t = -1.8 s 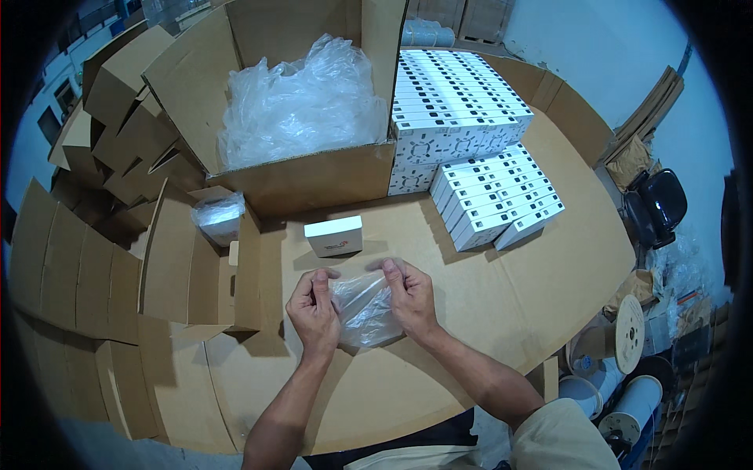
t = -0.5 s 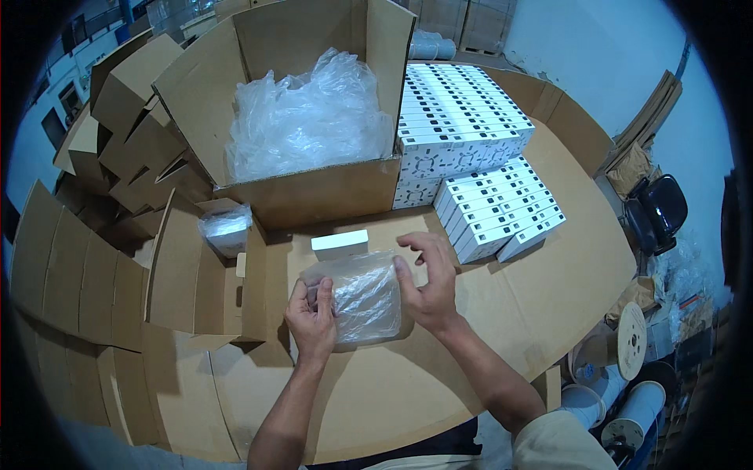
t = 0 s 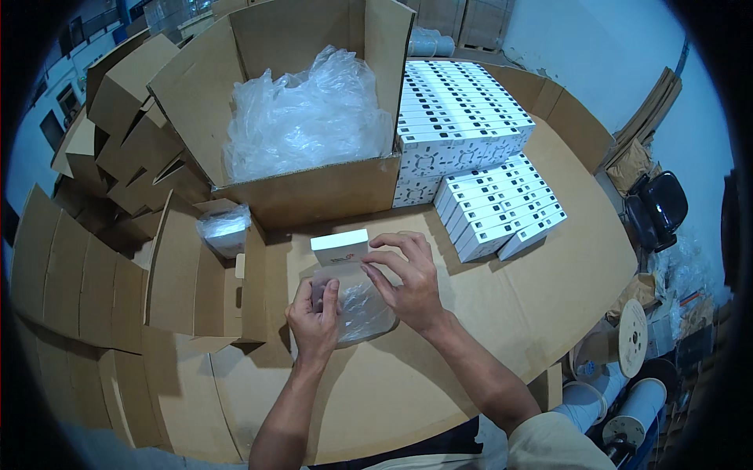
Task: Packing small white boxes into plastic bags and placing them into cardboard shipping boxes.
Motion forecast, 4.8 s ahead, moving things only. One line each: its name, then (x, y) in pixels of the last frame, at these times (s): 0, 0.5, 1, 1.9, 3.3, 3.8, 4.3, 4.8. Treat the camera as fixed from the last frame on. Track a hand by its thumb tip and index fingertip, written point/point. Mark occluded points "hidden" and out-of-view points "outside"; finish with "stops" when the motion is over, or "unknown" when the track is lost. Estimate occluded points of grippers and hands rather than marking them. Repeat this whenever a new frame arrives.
clear plastic bag: (356, 304) (356, 306) (356, 307) (360, 304) (338, 286) (343, 282) (346, 290) (345, 294)
small white box with red logo: (340, 248) (340, 248) (340, 248) (340, 248) (343, 251) (365, 244) (378, 211) (360, 230)
left hand: (333, 281)/(332, 287) (343, 285)/(337, 284) (341, 282)/(337, 286) (376, 310)/(348, 284) (350, 304)/(326, 280) (353, 298)/(333, 274) (352, 308)/(335, 278) (354, 308)/(336, 276)
right hand: (369, 267)/(368, 257) (370, 274)/(372, 266) (369, 278)/(373, 272) (365, 291)/(366, 282) (364, 260)/(357, 229) (384, 250)/(378, 225) (397, 231)/(413, 218) (388, 240)/(397, 231)

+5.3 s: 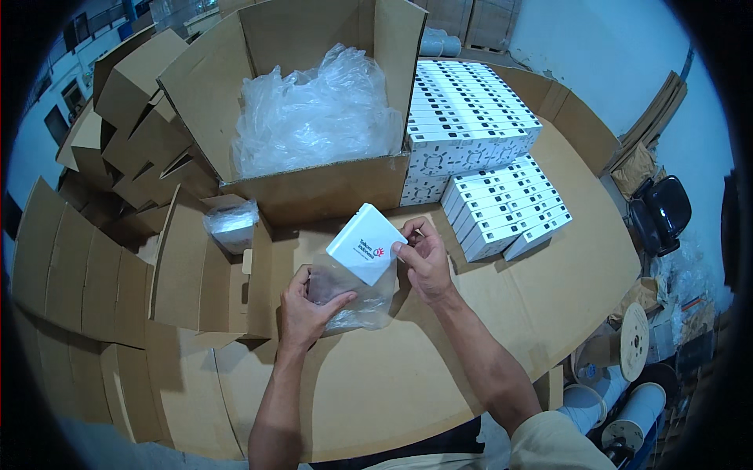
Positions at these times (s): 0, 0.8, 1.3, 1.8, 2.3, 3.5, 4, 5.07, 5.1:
clear plastic bag: (353, 296) (354, 292) (355, 291) (349, 272) stops
small white box with red logo: (367, 244) (357, 258) (352, 279) (345, 263) (346, 277) (349, 269) (351, 275) stops
left hand: (354, 294)/(331, 275) (351, 287)/(333, 272) (344, 278)/(335, 275) (333, 261)/(326, 257) (310, 259)/(316, 258) (336, 272)/(327, 255) (330, 271)/(331, 269) (325, 264)/(310, 257) (325, 264)/(310, 257)
right hand: (394, 244)/(404, 233) (383, 251)/(389, 236) (376, 253)/(372, 245) (368, 254)/(362, 243) (376, 243)/(366, 240) (362, 268)/(357, 246) (376, 265)/(368, 259) (371, 283)/(360, 269) (372, 281)/(361, 267)

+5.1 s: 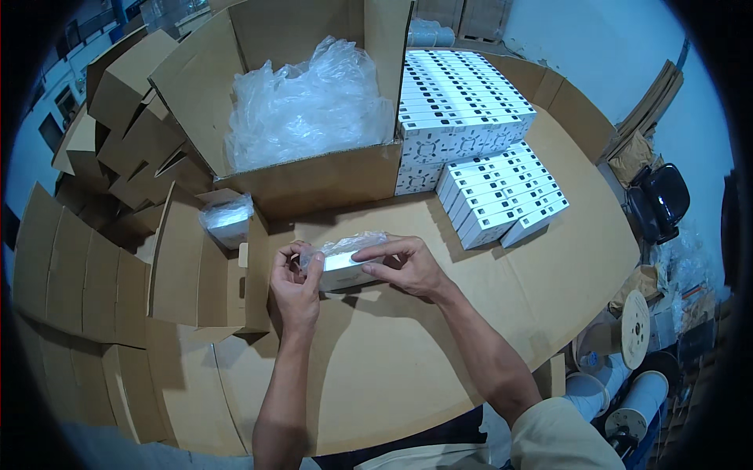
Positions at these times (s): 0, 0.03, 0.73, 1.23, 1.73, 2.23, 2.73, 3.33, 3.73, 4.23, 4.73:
clear plastic bag: (346, 261) (346, 261) (346, 266) (354, 262) (346, 264) (349, 262) (337, 241) (231, 206) (225, 214) (219, 230) (223, 229)
small white box with red logo: (347, 268) (347, 268) (348, 268) (356, 263) (346, 265) (348, 263) (343, 243) (235, 205) (227, 215) (219, 230) (224, 232)
left hand: (320, 256)/(304, 249) (320, 256)/(305, 249) (318, 258)/(296, 247) (348, 275)/(347, 258) (346, 271)/(335, 256) (348, 271)/(338, 259) (344, 326)/(303, 293) (333, 345)/(317, 316) stops
right hand: (367, 273)/(355, 259) (367, 271)/(356, 258) (362, 268)/(357, 251) (363, 269)/(357, 251) (364, 265)/(356, 245) (370, 260)/(362, 241) (375, 246)/(372, 231) (276, 210)/(276, 190) (269, 215)/(264, 199) (260, 224)/(241, 216) (252, 228)/(250, 218)

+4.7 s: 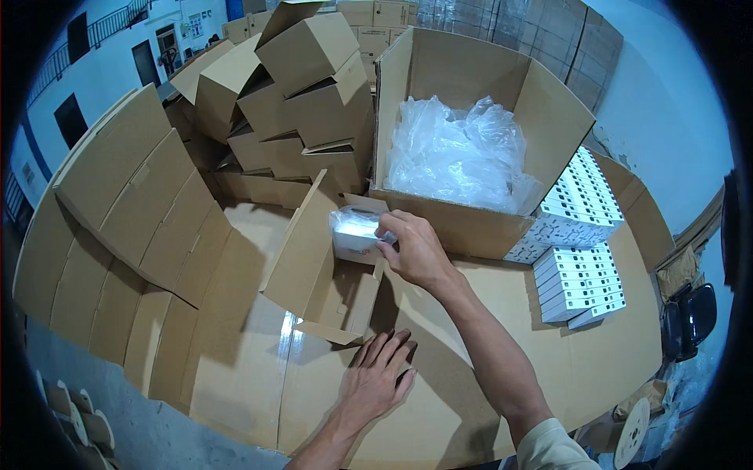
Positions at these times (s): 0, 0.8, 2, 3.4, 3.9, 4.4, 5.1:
small white box with red logo: (584, 317) (584, 317) (585, 317) (553, 335) (474, 306) (458, 290) (455, 286)
left hand: (412, 372)/(410, 345) (409, 371)/(410, 344) (417, 288)/(422, 272) (431, 300)/(438, 285) (437, 292)/(440, 284) (435, 285)/(439, 279) (431, 297)/(432, 275)
right hand: (381, 243)/(384, 234) (390, 257)/(382, 227) (586, 332)/(599, 311) (554, 343)/(562, 324) (480, 319)/(479, 297) (465, 307)/(474, 285) (473, 301)/(479, 281)

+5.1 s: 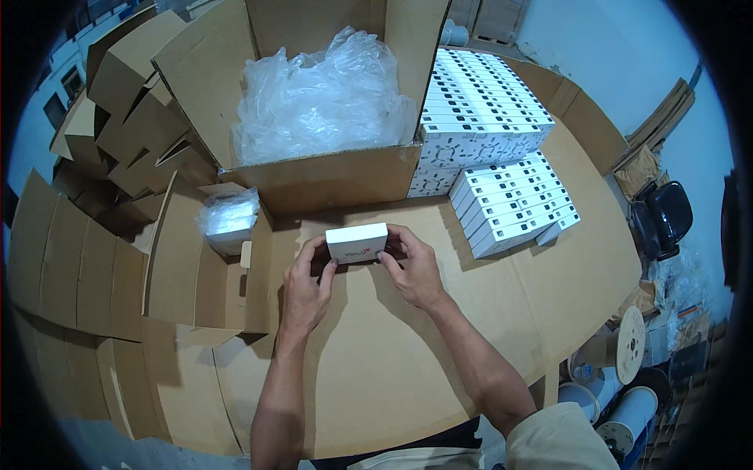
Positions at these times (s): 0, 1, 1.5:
left hand: (331, 263)/(325, 239) (312, 273)/(306, 230) (278, 110)/(270, 96)
right hand: (383, 255)/(383, 231) (402, 264)/(394, 235) (400, 278)/(397, 249)

